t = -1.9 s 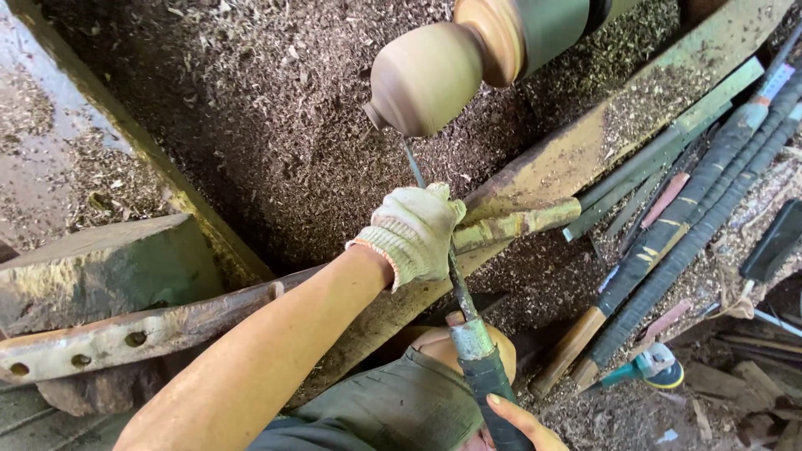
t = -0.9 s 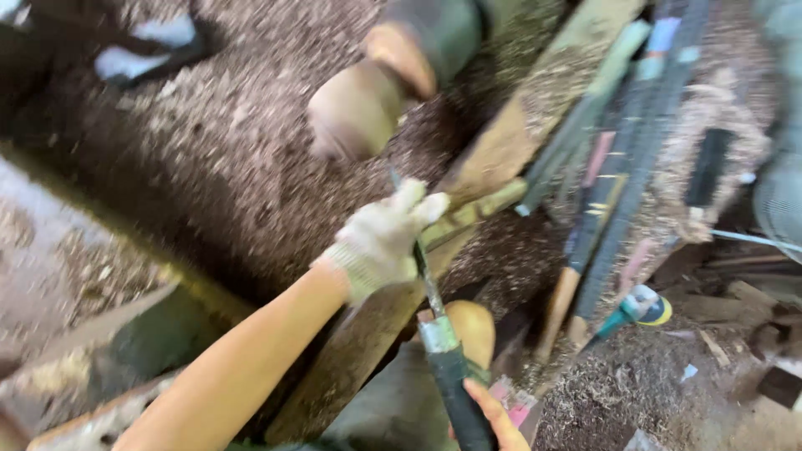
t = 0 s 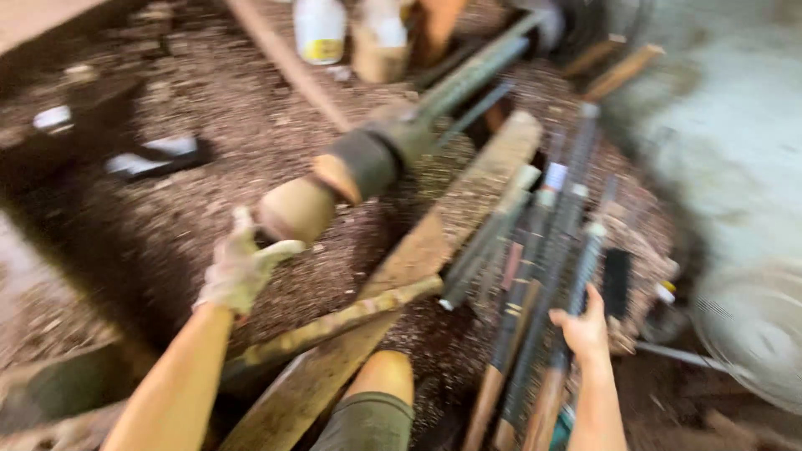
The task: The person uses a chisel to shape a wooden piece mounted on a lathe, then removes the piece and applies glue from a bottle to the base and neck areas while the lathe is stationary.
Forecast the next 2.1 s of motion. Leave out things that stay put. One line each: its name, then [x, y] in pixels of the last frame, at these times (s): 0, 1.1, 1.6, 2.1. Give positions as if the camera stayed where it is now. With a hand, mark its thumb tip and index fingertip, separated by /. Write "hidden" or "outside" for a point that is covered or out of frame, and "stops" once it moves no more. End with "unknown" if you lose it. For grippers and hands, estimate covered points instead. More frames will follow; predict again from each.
chisel with black handle and silver ferrule: [585, 269] [590, 239] stops
chisel with taped wooden handle and rusty ferrule: [541, 213] [665, 342] [422, 441] hidden
wooden tool rest bar with holes and pegs: [269, 351] [168, 396] [140, 405] [141, 375]
left hand: [304, 250]/[236, 205] [265, 331]/[282, 294] [230, 348]/[256, 303] [265, 289]/[270, 275]
right hand: [555, 313]/[588, 285] [651, 376]/[631, 361] outside/[432, 419] unknown

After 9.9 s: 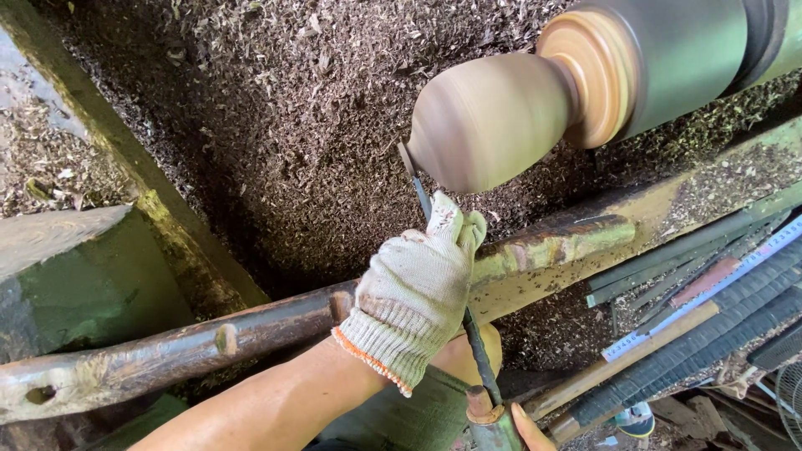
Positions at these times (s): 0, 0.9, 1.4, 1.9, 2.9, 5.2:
chisel with taped wooden handle and rusty ferrule: [489, 420] [489, 417] [489, 416] [491, 418] [491, 415] [444, 420]
left hand: [475, 235]/[449, 203] [476, 232]/[452, 210] [469, 234]/[449, 212] [469, 241]/[455, 216] [470, 236]/[443, 207] [449, 299]/[450, 251]
right hand: [510, 402]/[482, 405] [521, 408]/[499, 400] [516, 397]/[489, 398] [519, 398]/[490, 397] [520, 396]/[494, 397] [468, 434]/[437, 431]

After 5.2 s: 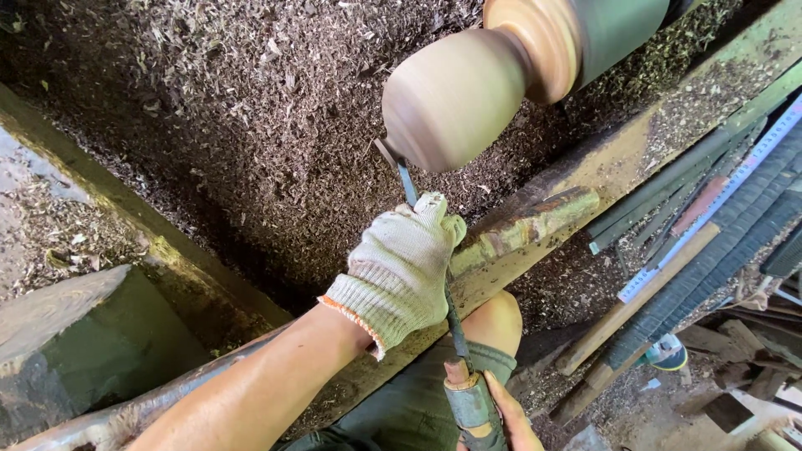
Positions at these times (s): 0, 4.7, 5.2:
chisel with taped wooden handle and rusty ferrule: [466, 395] [486, 374] [481, 377]
left hand: [443, 276]/[434, 231] [408, 167]/[359, 100] [444, 263]/[457, 230]

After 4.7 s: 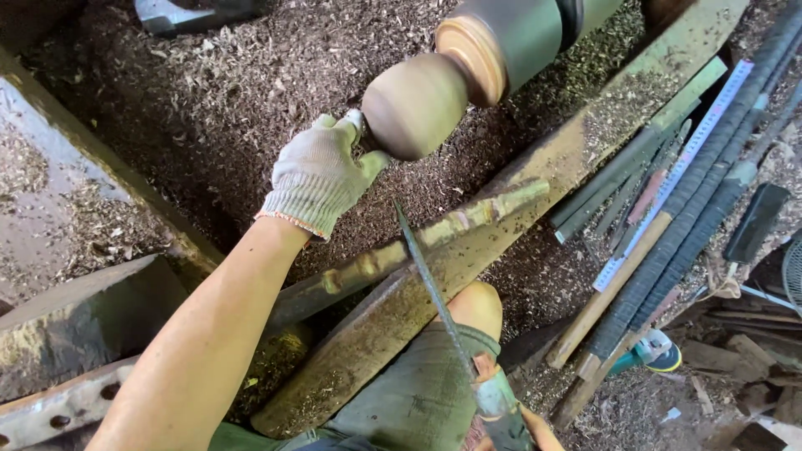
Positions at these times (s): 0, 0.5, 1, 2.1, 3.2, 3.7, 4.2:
chisel with taped wooden handle and rusty ferrule: [493, 391] [480, 376] [454, 347] [456, 357] stops
left hand: [388, 166]/[349, 123] [420, 236]/[429, 213] [405, 255]/[404, 225] [415, 258]/[412, 224] [418, 255]/[412, 222] [417, 258]/[416, 223] [412, 258]/[423, 231]

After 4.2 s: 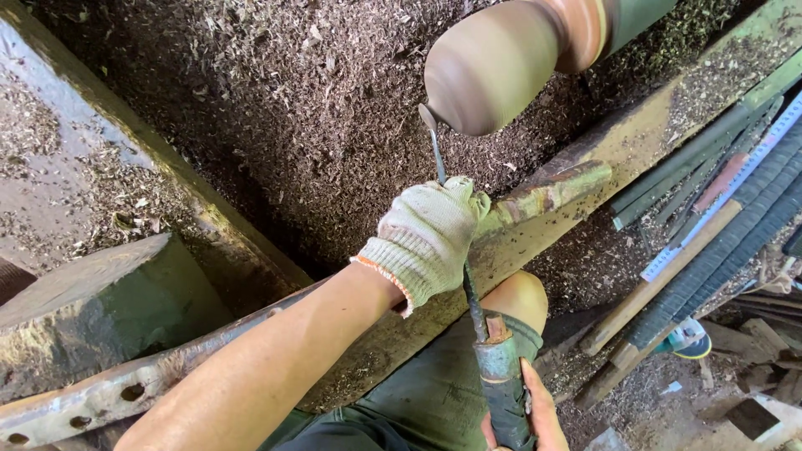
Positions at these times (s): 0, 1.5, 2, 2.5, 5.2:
wooden tool rest bar with holes and pegs: [288, 304] [419, 301] [382, 290] [317, 319] outside
left hand: [453, 248]/[468, 217] [475, 264]/[491, 230] [468, 266]/[477, 239] [464, 273]/[468, 246] [448, 187]/[379, 68]
right hand: [501, 427]/[515, 363] [499, 443]/[511, 358] unknown

